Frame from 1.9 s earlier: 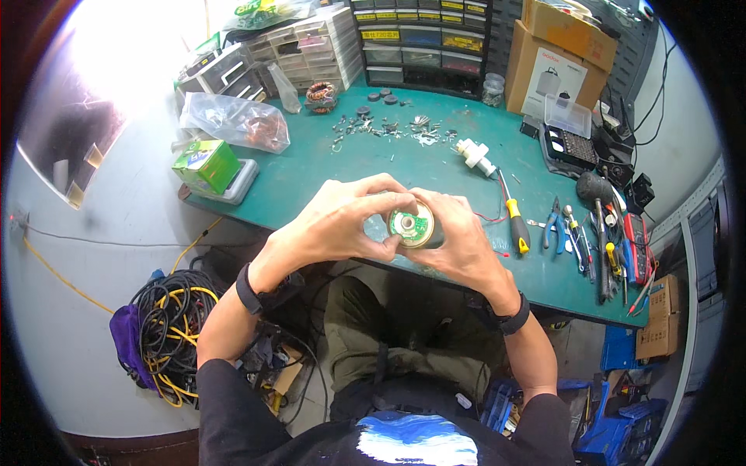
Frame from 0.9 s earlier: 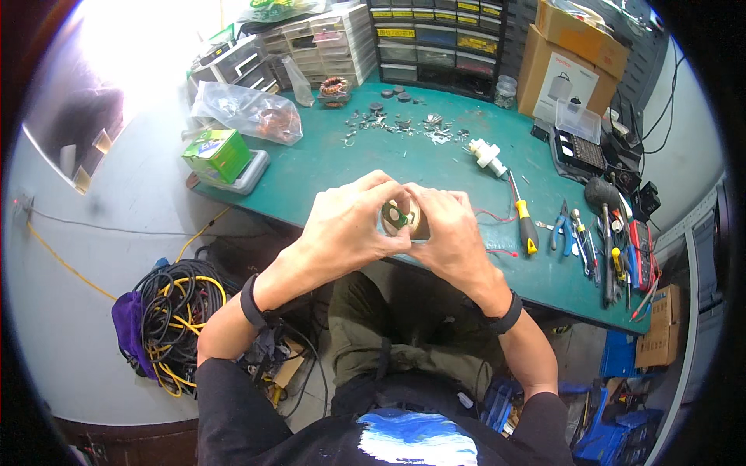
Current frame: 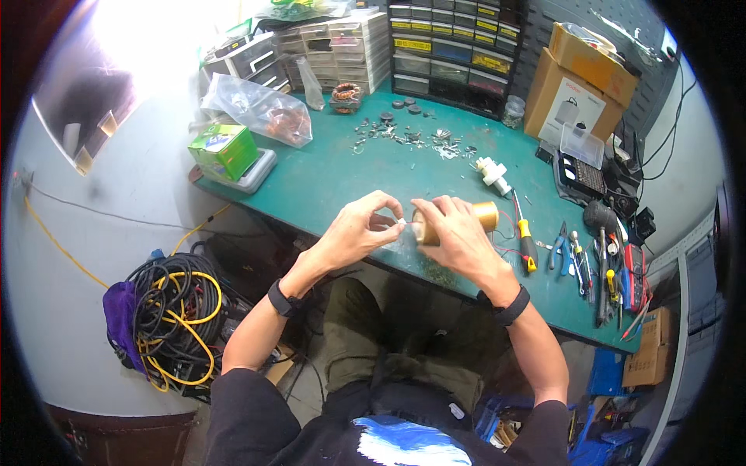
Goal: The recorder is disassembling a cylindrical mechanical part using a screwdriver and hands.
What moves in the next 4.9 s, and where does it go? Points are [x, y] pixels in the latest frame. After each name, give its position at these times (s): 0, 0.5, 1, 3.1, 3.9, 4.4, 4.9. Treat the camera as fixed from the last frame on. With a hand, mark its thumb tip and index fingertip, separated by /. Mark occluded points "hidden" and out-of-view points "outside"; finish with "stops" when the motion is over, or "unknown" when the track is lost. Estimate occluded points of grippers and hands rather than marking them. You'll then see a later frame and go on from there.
small round green circuit board: [399, 223] [401, 217] [399, 217] [373, 228] [388, 244] [390, 248] [391, 251]
left hand: [401, 229]/[399, 216] [398, 227]/[400, 209] [398, 231]/[398, 208] [358, 230]/[373, 210] [376, 246]/[388, 227] [382, 255]/[392, 232] [396, 267]/[391, 232]
right hand: [427, 239]/[424, 204] [410, 227]/[410, 221] [409, 221]/[411, 217] [417, 221]/[417, 216] [423, 238]/[422, 231] [422, 244]/[421, 235] [427, 239]/[422, 229]

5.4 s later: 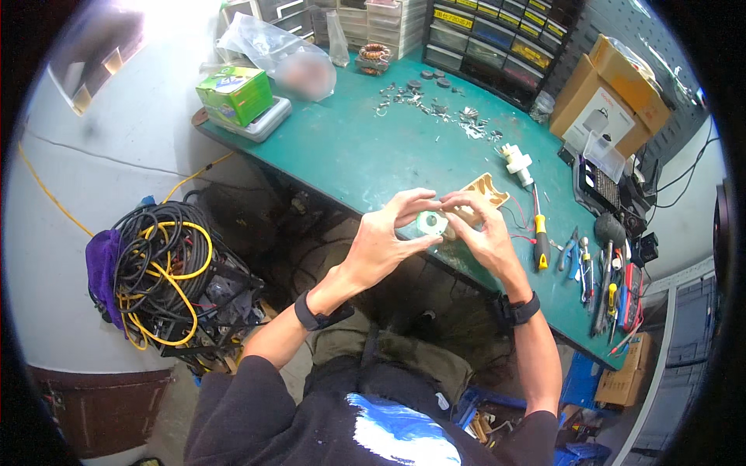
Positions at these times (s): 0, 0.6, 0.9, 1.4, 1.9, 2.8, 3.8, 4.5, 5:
gold cylindrical plastic housing: [480, 193] [480, 193] [494, 202] [472, 196] [467, 191] [480, 197] [455, 202] stops
small round green circuit board: [431, 221] [452, 224] [499, 243] [624, 381] outside hidden hidden hidden hidden
left hand: [436, 243]/[429, 191] [457, 244]/[455, 190] [451, 243]/[455, 193] [418, 198]/[422, 175] [421, 193]/[416, 169] [425, 217]/[418, 185] [437, 230]/[437, 188] [442, 230]/[443, 189] [443, 230]/[444, 191]
right hand: [450, 223]/[446, 209] [466, 234]/[471, 222] [505, 257]/[518, 248] [611, 388]/[619, 393] outside outside [459, 204]/[456, 185] [466, 204]/[467, 186] [463, 211]/[470, 189]

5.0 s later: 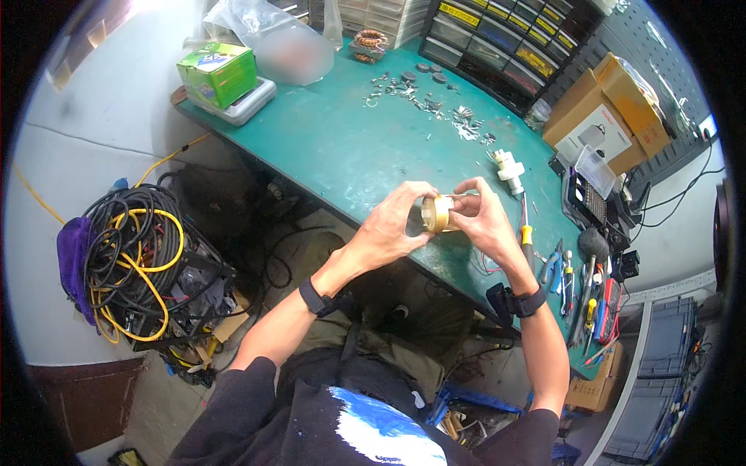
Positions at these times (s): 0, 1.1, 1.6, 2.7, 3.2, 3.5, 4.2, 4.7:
gold cylindrical plastic housing: [448, 212] [449, 207] [451, 206] [459, 206] [454, 206] [455, 211] [461, 215] [467, 216]
left hand: [428, 233]/[434, 194] [429, 233]/[431, 194] [431, 232]/[433, 198] [421, 234]/[424, 192] [412, 232]/[414, 189] [407, 234]/[412, 191] [411, 238]/[417, 198] [415, 239]/[419, 197]
right hand: [449, 215]/[459, 191] [451, 209]/[456, 184] [450, 213]/[456, 191] [444, 218]/[446, 212] [440, 214]/[441, 212] [436, 222]/[438, 217] [438, 224]/[441, 224] [445, 223]/[448, 222]

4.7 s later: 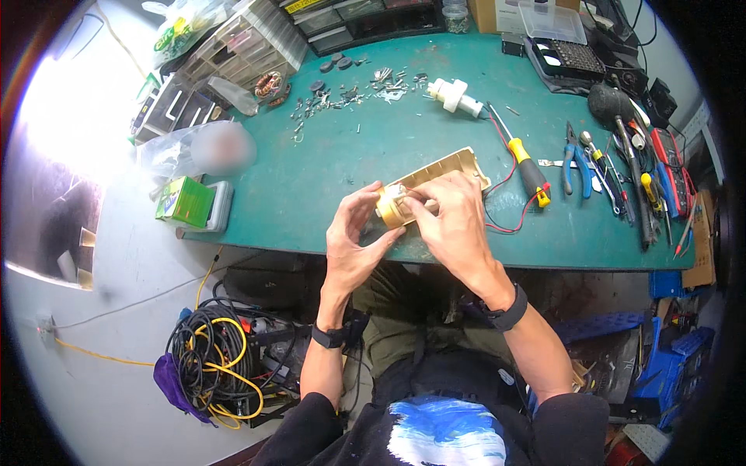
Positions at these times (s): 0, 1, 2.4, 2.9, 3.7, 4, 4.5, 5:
gold cylindrical plastic housing: [434, 178] [434, 178] [436, 191] [436, 186] [445, 199] [448, 198] [451, 205] [445, 221]
cream plastic disc cap: hidden [393, 212] [389, 221] [396, 219] [444, 200] [447, 199] [450, 205] [441, 223]
small white pump motor with short wires: [397, 193] [406, 192] [408, 208] [419, 204] hidden hidden hidden hidden
left hand: [400, 233]/[376, 194] [409, 231]/[389, 191] [413, 234]/[385, 198] [419, 233]/[389, 189] [463, 239]/[427, 191] [460, 235]/[431, 184] [458, 244]/[428, 198] [435, 244]/[424, 214]
right hand: [410, 204]/[416, 199] [421, 205]/[427, 200] [408, 211]/[410, 203] [421, 205]/[416, 199] [484, 189]/[448, 175] [484, 192]/[445, 174] [490, 195]/[451, 179] [481, 210]/[446, 191]

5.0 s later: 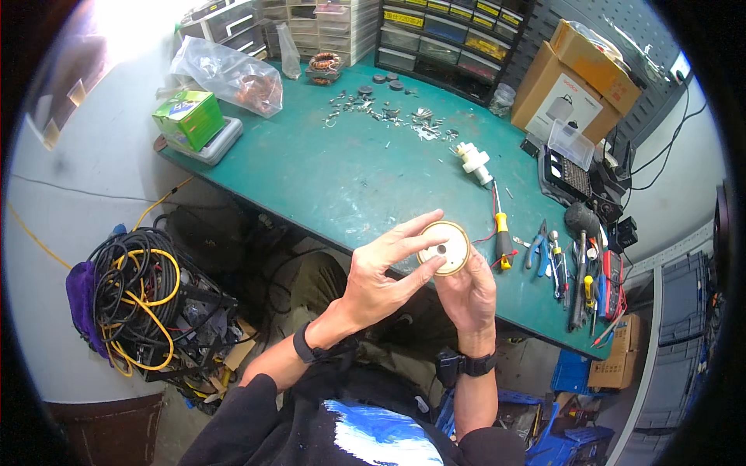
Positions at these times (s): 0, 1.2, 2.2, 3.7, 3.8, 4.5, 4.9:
gold cylindrical plastic housing: [446, 248] [441, 239] [440, 237] [449, 225] [452, 226] [463, 208] [459, 204]
cream plastic disc cap: [443, 248] [425, 250] [399, 248] [387, 242] [391, 242] [310, 215] [373, 269]
small white pump motor with short wires: hidden hidden hidden [420, 234] [422, 235] [349, 205] [419, 275]
left hand: [437, 261]/[441, 235] [436, 282]/[431, 220] [423, 275]/[411, 223] [415, 244]/[398, 225] [423, 248]/[402, 224] [348, 218]/[327, 195] [416, 291]/[398, 256]
right hand: [473, 252]/[450, 227] [458, 249]/[445, 233] [442, 249]/[434, 237] [424, 257]/[446, 223] [423, 258]/[445, 224] [430, 230]/[448, 205] [459, 262]/[468, 239]

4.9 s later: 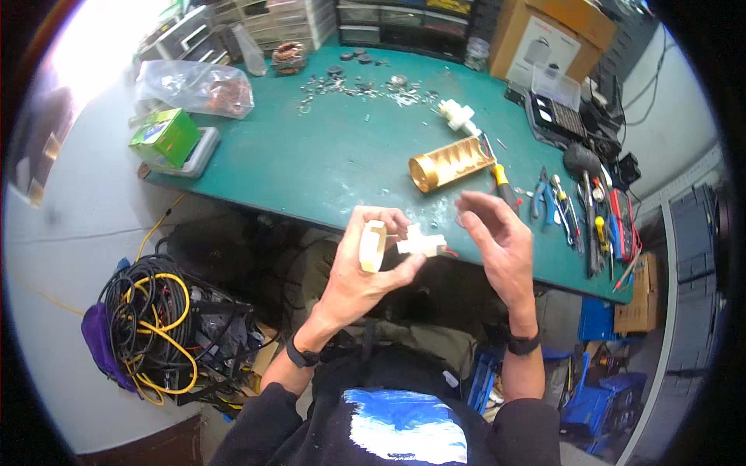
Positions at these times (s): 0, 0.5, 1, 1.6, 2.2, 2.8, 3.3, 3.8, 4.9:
cream plastic disc cap: [372, 246] [469, 302] [550, 328] hidden hidden hidden hidden hidden hidden
small white pump motor with short wires: [421, 243] [450, 273] [469, 294] [469, 309] [477, 317] [448, 309] [445, 310] [440, 311] [453, 303]
left hand: [420, 260]/[395, 227] [471, 314]/[484, 284] [459, 305]/[470, 274] [461, 321]/[465, 282] [468, 334]/[474, 295] [432, 317]/[438, 296] [428, 316]/[432, 301] [421, 316]/[432, 298] [440, 311]/[443, 292]
right hand: [461, 222]/[466, 196] [469, 317]/[485, 303] [547, 341]/[556, 333] [534, 395]/[539, 397] [492, 329]/[491, 309] [444, 327]/[445, 294] [434, 332]/[442, 295] [439, 325]/[452, 305] [466, 307]/[454, 299]

